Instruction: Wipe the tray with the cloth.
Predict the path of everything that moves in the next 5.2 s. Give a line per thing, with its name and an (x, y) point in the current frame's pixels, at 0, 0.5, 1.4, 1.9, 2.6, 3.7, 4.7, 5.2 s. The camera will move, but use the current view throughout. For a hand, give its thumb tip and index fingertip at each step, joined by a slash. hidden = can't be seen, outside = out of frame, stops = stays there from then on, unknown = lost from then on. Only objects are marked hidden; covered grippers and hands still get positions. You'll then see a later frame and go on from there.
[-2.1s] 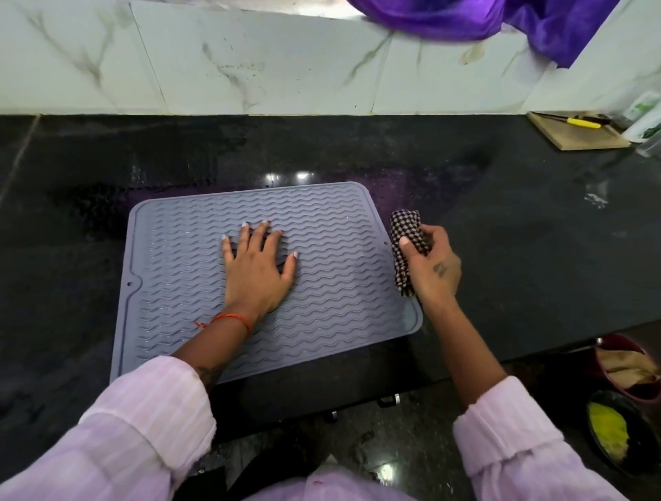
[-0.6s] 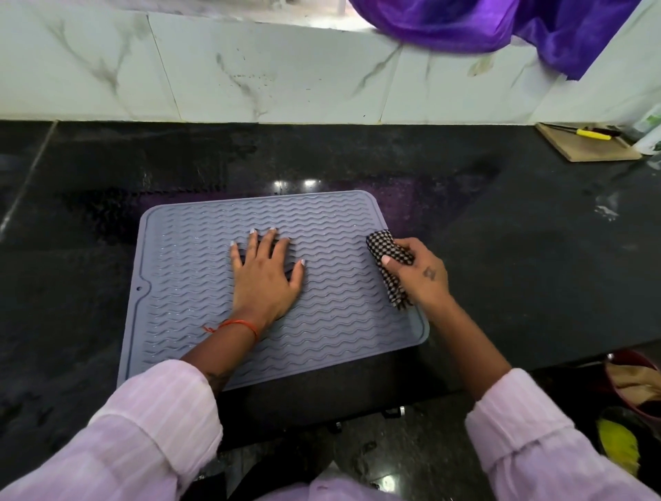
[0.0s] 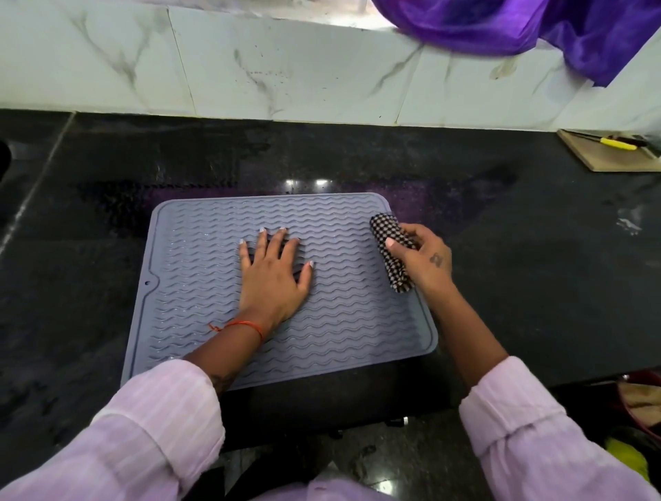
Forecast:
black and white checkered cloth: (393, 249) (388, 226) (365, 229) (379, 217) (408, 207) (354, 214) (374, 201) (381, 214)
right hand: (386, 239)/(396, 228) (385, 217)/(398, 205) (362, 222)/(371, 206) (378, 210)/(388, 197) (397, 196)/(390, 198) (356, 202)/(351, 203) (365, 199)/(364, 193) (379, 211)/(393, 206)

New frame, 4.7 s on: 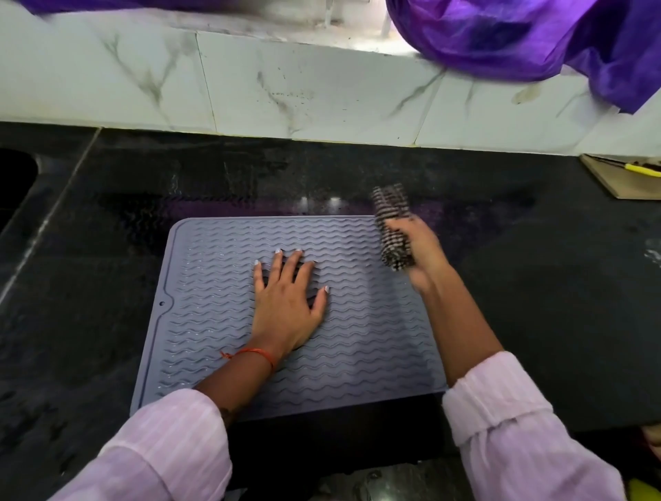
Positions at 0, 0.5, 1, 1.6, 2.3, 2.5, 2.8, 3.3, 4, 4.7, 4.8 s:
black and white checkered cloth: (393, 227) (398, 238) (416, 236) (391, 240) (350, 232) (337, 234) (332, 238) (302, 238) (270, 239) (232, 240) (223, 239)
left hand: (326, 284)/(310, 259) (325, 284)/(309, 259) (326, 284)/(311, 258) (326, 284)/(310, 256) (228, 281)/(220, 259) (228, 278)/(220, 256) (227, 278)/(220, 255) (221, 278)/(219, 257) (176, 298)/(176, 281) (177, 300)/(170, 281) (174, 299)/(169, 282)
right hand: (384, 225)/(383, 218) (397, 236)/(411, 230) (423, 224)/(429, 218) (392, 227)/(410, 215) (357, 237)/(364, 206) (345, 231)/(353, 202) (338, 236)/(347, 206) (305, 232)/(318, 205) (270, 229)/(285, 203) (236, 238)/(244, 203) (221, 231)/(233, 203)

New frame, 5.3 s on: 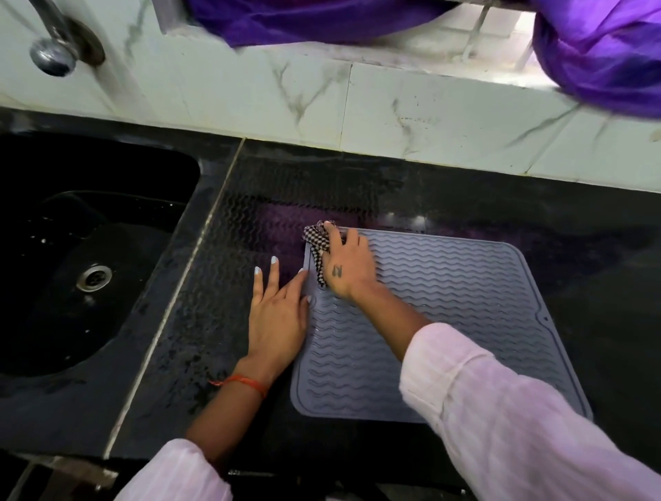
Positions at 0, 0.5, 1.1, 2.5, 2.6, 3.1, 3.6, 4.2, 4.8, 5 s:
black and white checkered cloth: (318, 249) (313, 253) (321, 278) (315, 361) (318, 379) (367, 417) (409, 397) (402, 302) (398, 249) (395, 249)
left hand: (308, 293)/(302, 272) (305, 295)/(297, 266) (306, 301)/(291, 260) (309, 285)/(298, 266) (312, 287)/(298, 265) (352, 291)/(334, 261) (372, 296)/(354, 263) stops
right hand: (324, 245)/(332, 217) (313, 265)/(325, 230) (330, 279)/(319, 245) (348, 361)/(307, 340) (352, 381)/(308, 359) (392, 420)/(359, 397) (442, 390)/(403, 371) (433, 318)/(395, 288) (424, 253)/(394, 235) (419, 253)/(389, 233)

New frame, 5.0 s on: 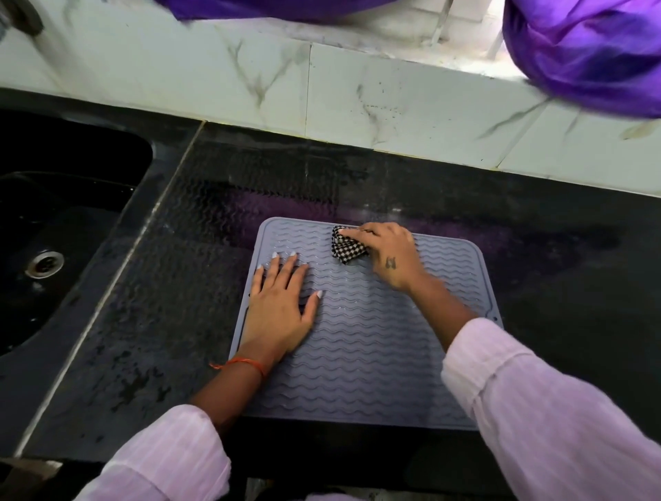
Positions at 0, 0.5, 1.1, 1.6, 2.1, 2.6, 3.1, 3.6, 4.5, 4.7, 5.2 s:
black and white checkered cloth: (350, 244) (381, 229) (384, 258) (388, 289) (382, 359) (384, 388) (428, 397) (425, 345) (427, 260) (421, 256) (449, 243)
right hand: (374, 249)/(344, 227) (409, 239)/(384, 214) (414, 274)/(387, 242) (417, 305)/(391, 273) (414, 379)/(387, 342) (419, 405)/(390, 367) (467, 418)/(436, 375) (455, 365)/(433, 329) (456, 275)/(434, 243) (444, 273)/(427, 238) (466, 257)/(460, 226)

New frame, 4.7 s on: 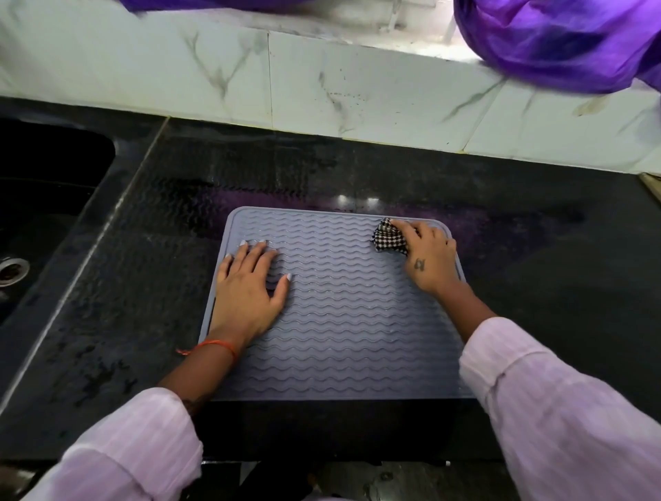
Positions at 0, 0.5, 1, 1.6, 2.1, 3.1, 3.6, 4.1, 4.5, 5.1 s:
black and white checkered cloth: (390, 237) (416, 223) (430, 235) (439, 281) (442, 301) (425, 341) (385, 341) (340, 345) (269, 349) (206, 368)
left hand: (287, 273)/(272, 251) (287, 273)/(273, 253) (288, 273)/(272, 252) (287, 274)/(272, 251) (287, 275)/(273, 251) (285, 276)/(272, 253) (284, 276)/(271, 253) (258, 272)/(257, 253) (220, 294)/(213, 277) (192, 289)/(199, 267)
right hand: (413, 252)/(395, 218) (433, 235)/(426, 205) (441, 251)/(445, 224) (447, 299)/(445, 270) (450, 316)/(442, 288) (428, 368)/(432, 337) (384, 382)/(390, 358) (347, 368)/(348, 344) (284, 380)/(283, 356) (231, 390)/(217, 368)

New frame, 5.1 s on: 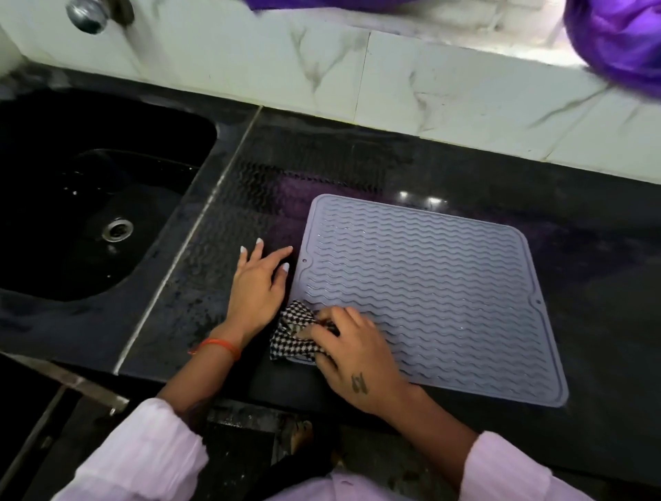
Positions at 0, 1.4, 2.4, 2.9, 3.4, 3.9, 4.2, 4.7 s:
black and white checkered cloth: (296, 332) (327, 210) (369, 206) (452, 219) (527, 243) (311, 249) (343, 249) (497, 275)
left hand: (282, 262)/(288, 244) (311, 236)/(300, 212) (313, 242)/(311, 223) (314, 240)/(311, 222) (309, 240)/(307, 223) (290, 257)/(292, 222) (297, 249)/(290, 222) (296, 252)/(288, 224)
right hand: (317, 354)/(305, 333) (337, 217)/(326, 199) (378, 215)/(378, 193) (458, 225)/(463, 207) (537, 250)/(542, 236) (316, 270)/(316, 248) (350, 262)/(351, 234) (498, 284)/(508, 263)

